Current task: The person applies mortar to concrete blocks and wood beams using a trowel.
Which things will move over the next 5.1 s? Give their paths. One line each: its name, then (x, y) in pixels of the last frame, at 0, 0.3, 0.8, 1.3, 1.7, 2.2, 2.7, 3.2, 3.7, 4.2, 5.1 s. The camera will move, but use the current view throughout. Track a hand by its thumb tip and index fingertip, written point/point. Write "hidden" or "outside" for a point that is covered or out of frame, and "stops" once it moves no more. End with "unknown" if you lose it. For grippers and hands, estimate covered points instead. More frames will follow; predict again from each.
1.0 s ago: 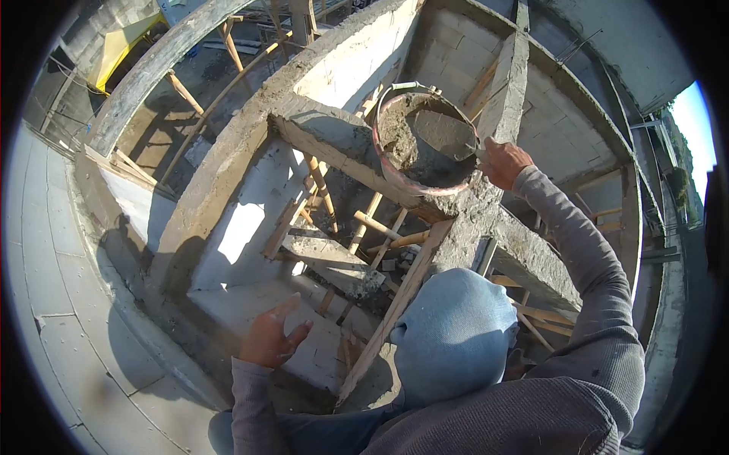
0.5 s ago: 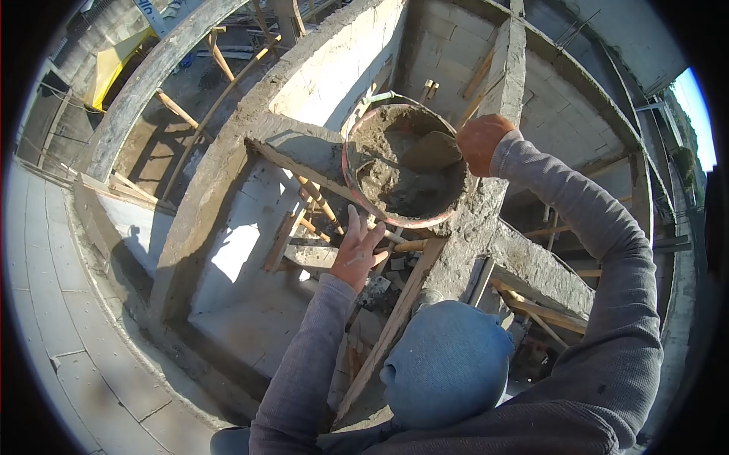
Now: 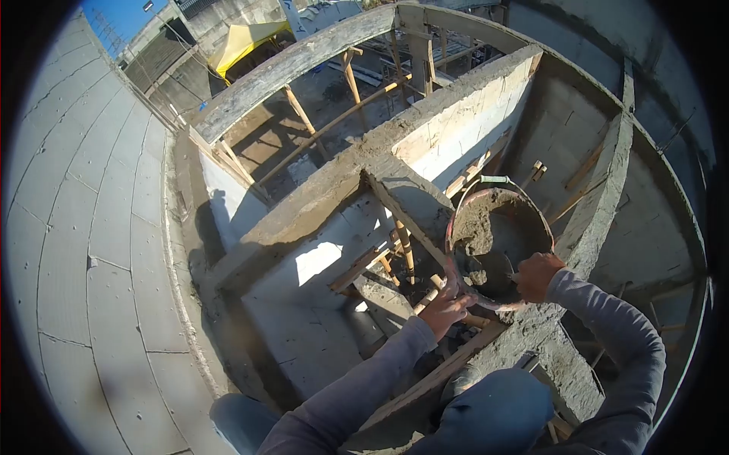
metal trowel with wooden handle: (501, 272) (507, 280) (535, 257) (539, 254) (529, 256) (333, 264) (273, 342) (363, 293) (263, 309) (243, 313) (252, 312)
left hand: (468, 299)/(452, 267) (468, 299)/(447, 267) (469, 300)/(446, 270) (467, 305)/(443, 279) (375, 322)/(369, 301) (174, 297)/(183, 288) (149, 318)/(151, 311) (133, 328)/(137, 320) (126, 329)/(126, 322) stops
right hand: (523, 284)/(527, 280) (531, 299)/(539, 299) (540, 297)/(547, 298) (543, 290)/(551, 285) (539, 287)/(549, 287) (365, 300)/(374, 286) (280, 365)/(279, 359) (335, 314)/(352, 307) (260, 327)/(269, 321) (244, 326)/(249, 328) (262, 326)/(255, 324)

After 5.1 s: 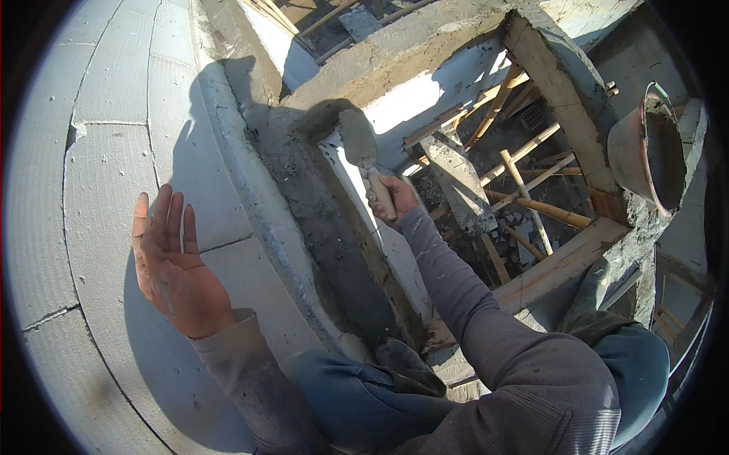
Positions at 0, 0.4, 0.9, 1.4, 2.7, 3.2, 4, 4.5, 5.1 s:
metal trowel with wooden handle: (366, 157) (425, 158) (357, 169) (350, 173) (672, 179) (666, 183) (686, 190) (688, 183) (459, 173)
left hand: (144, 226)/(146, 203) (147, 224)/(148, 200) (141, 228)/(144, 204) (144, 225)/(145, 200) (296, 156)/(276, 113) unknown
right hand: (383, 179)/(367, 176) (401, 187)/(415, 175) (359, 192)/(362, 186) (347, 200)/(352, 195) (683, 199)/(681, 208) (679, 200)/(673, 208) (683, 222)/(676, 228) (689, 216)/(681, 219) (496, 207)/(485, 198)

